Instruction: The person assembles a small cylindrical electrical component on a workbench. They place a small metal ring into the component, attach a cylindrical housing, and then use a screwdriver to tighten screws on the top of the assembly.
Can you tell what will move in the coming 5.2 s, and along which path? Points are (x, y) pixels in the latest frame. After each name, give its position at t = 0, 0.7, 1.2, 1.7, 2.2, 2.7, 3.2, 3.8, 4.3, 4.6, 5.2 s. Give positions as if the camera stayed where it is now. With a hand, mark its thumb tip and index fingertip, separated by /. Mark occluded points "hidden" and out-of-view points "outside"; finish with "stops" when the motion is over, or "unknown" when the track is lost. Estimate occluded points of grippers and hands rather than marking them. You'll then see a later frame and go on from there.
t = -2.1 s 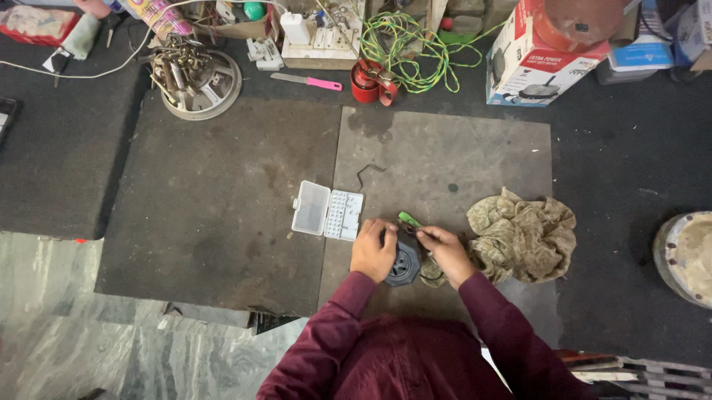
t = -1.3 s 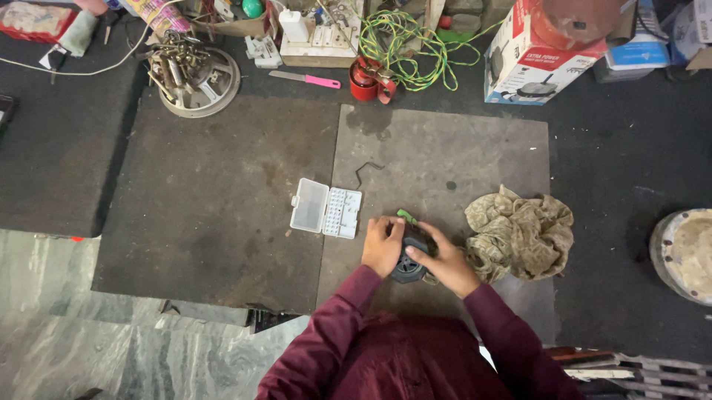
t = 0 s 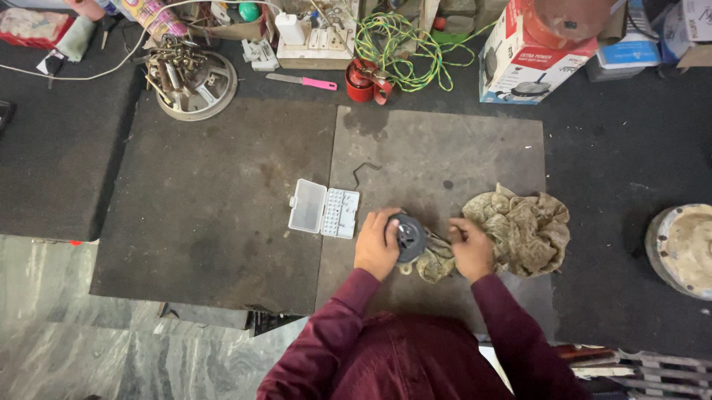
black cylindrical housing: (407, 238) (397, 229) (398, 226) (401, 223) (419, 228) (418, 228) (415, 224) (416, 232) (414, 244) (409, 245) (401, 228)
green-handled screwdriver: hidden (414, 210) (484, 193) stops
dirty beige rag: (515, 232) (515, 233) (515, 234) (523, 234) (534, 239) (535, 240) (523, 241) stops
left hand: (394, 222)/(397, 211) (379, 214)/(383, 200) (381, 213)/(381, 199) (401, 216)/(386, 198) (425, 232)/(405, 203) (424, 231)/(405, 204) (405, 223)/(395, 205) (408, 230)/(411, 214) (407, 253)/(410, 228) (399, 252)/(406, 229) (393, 235)/(390, 211)
right hand: (450, 229)/(453, 221) (436, 236)/(437, 226) (440, 239)/(442, 228) (479, 230)/(480, 219) (495, 244)/(500, 222) (506, 236)/(514, 219) (447, 240)/(456, 223) (449, 270)/(451, 265) (450, 243)/(449, 235) (448, 240)/(449, 233) (443, 271)/(440, 264)

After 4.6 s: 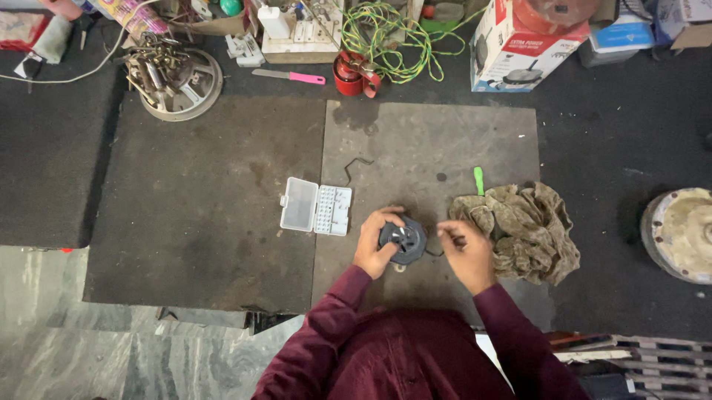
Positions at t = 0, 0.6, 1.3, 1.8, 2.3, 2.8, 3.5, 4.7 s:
black cylindrical housing: (403, 240) (394, 224) (403, 238) (410, 237) (409, 235) (409, 232) (410, 232) (400, 228)
round motor body with metal flange: (405, 250) (402, 248) hidden hidden hidden hidden (387, 228) (381, 220)
left hand: (393, 248)/(399, 224) (386, 231)/(383, 207) (402, 250)/(398, 223) (410, 248)/(408, 220) (408, 247)/(405, 220) (407, 245)/(401, 214) (376, 225)/(377, 215) (369, 222)/(373, 219)
right hand: (441, 234)/(443, 227) (438, 264)/(435, 257) (413, 238)/(409, 230) (420, 241)/(417, 231) (419, 244)/(416, 233) (420, 243)/(419, 232) (401, 251)/(414, 214) (396, 251)/(394, 205)

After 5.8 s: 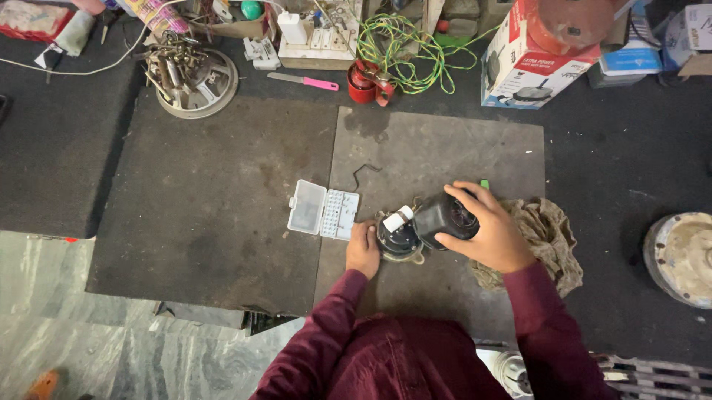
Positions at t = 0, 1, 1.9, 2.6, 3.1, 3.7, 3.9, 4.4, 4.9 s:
black cylindrical housing: (444, 220) (451, 230) (461, 228) (468, 226) (462, 225) (459, 224) (456, 221) (424, 222) (412, 225)
round motor body with metal flange: (398, 234) (399, 232) (398, 233) (396, 236) (398, 232) (396, 219) (395, 219) (383, 216) (381, 214)
left hand: (371, 228)/(374, 224) (371, 234)/(376, 220) (392, 269)/(371, 230) (397, 263)/(383, 218) (403, 244)/(374, 223) (390, 217)/(368, 213) (390, 216)/(368, 213) (385, 215)/(371, 212) (374, 217)/(371, 212)
right hand: (439, 238)/(446, 187) (441, 246)/(452, 200) (467, 221)/(484, 216) (479, 217)/(492, 214) (475, 216)/(487, 213) (469, 216)/(480, 212) (461, 221)/(480, 210) (413, 242)/(445, 222) (401, 242)/(429, 222)

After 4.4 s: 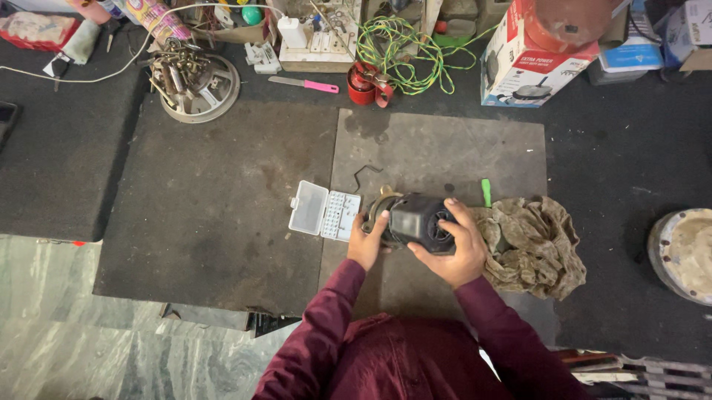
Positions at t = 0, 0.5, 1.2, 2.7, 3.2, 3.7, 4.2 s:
black cylindrical housing: (423, 222) (411, 225) (404, 227) (423, 198) (449, 199) (467, 195) (460, 204)
round motor body with metal flange: (383, 217) (382, 214) (382, 209) (391, 206) (408, 206) (412, 207) (407, 209)
left hand: (384, 215)/(371, 212) (374, 217)/(371, 213) (368, 212)/(377, 210) (389, 222)/(378, 200) (392, 222)/(386, 213) (392, 223)/(382, 214) (412, 235)/(382, 196)
right hand: (412, 241)/(444, 221) (400, 242)/(428, 222) (394, 246)/(422, 227) (424, 203)/(445, 188) (456, 203)/(475, 191) (479, 200)/(495, 192) (472, 208)/(487, 198)

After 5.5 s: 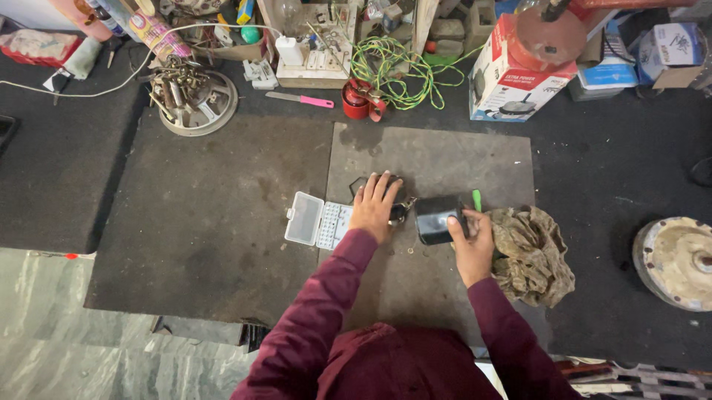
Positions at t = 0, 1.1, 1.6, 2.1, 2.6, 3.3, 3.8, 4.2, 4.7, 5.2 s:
black cylindrical housing: (441, 219) (448, 211) (414, 216) (407, 221) (403, 216) (394, 222) (387, 223) (390, 222) (395, 230) (401, 227)
round motor body with metal flange: (396, 211) (395, 222) (384, 223) (382, 223) hidden hidden hidden hidden hidden hidden
left hand: (390, 225)/(399, 179) (392, 222)/(380, 212) (374, 219)/(374, 206) (373, 211)/(376, 206) (402, 222)/(374, 200) (388, 225)/(377, 200) (382, 225)/(374, 202) (380, 200)/(376, 203) (383, 204)/(376, 210) (397, 204)/(386, 202)
right hand: (452, 222)/(463, 213) (455, 220)/(475, 205) (405, 233)/(426, 209) (394, 240)/(414, 218) (394, 235)/(410, 208) (412, 214)/(406, 206) (403, 215)/(407, 201) (401, 211)/(402, 205) (401, 223)/(410, 204) (466, 224)/(471, 215)

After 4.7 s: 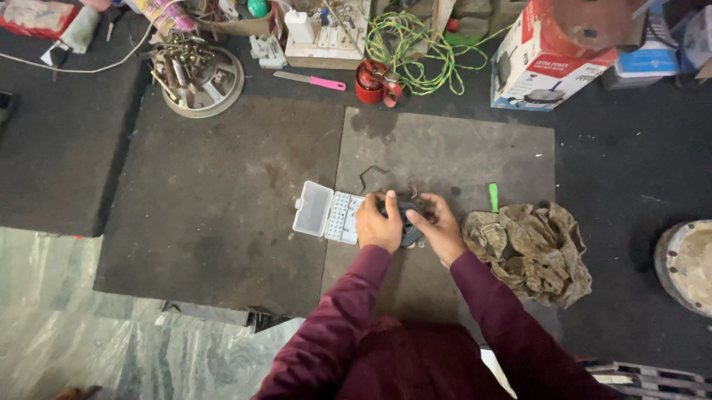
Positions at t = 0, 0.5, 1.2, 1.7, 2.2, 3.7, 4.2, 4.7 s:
black cylindrical housing: (404, 221) (410, 218) (397, 206) stops
green-handled screwdriver: (494, 199) (489, 197) (492, 174) (510, 180) (466, 198) (418, 183) (434, 179) (473, 185)
left hand: (393, 195)/(385, 200) (406, 195)/(395, 192) (377, 182)/(386, 181) (377, 183)/(390, 184) (379, 185)/(391, 185) (391, 187)/(398, 187) (392, 187)/(399, 186) (380, 185)/(391, 186)
right hand: (410, 214)/(420, 195) (477, 217)/(483, 208) (487, 195)/(491, 192) (491, 180)/(497, 175) (431, 201)/(427, 199) (404, 202)/(408, 194) (408, 202)/(412, 194) (431, 192)/(427, 193)

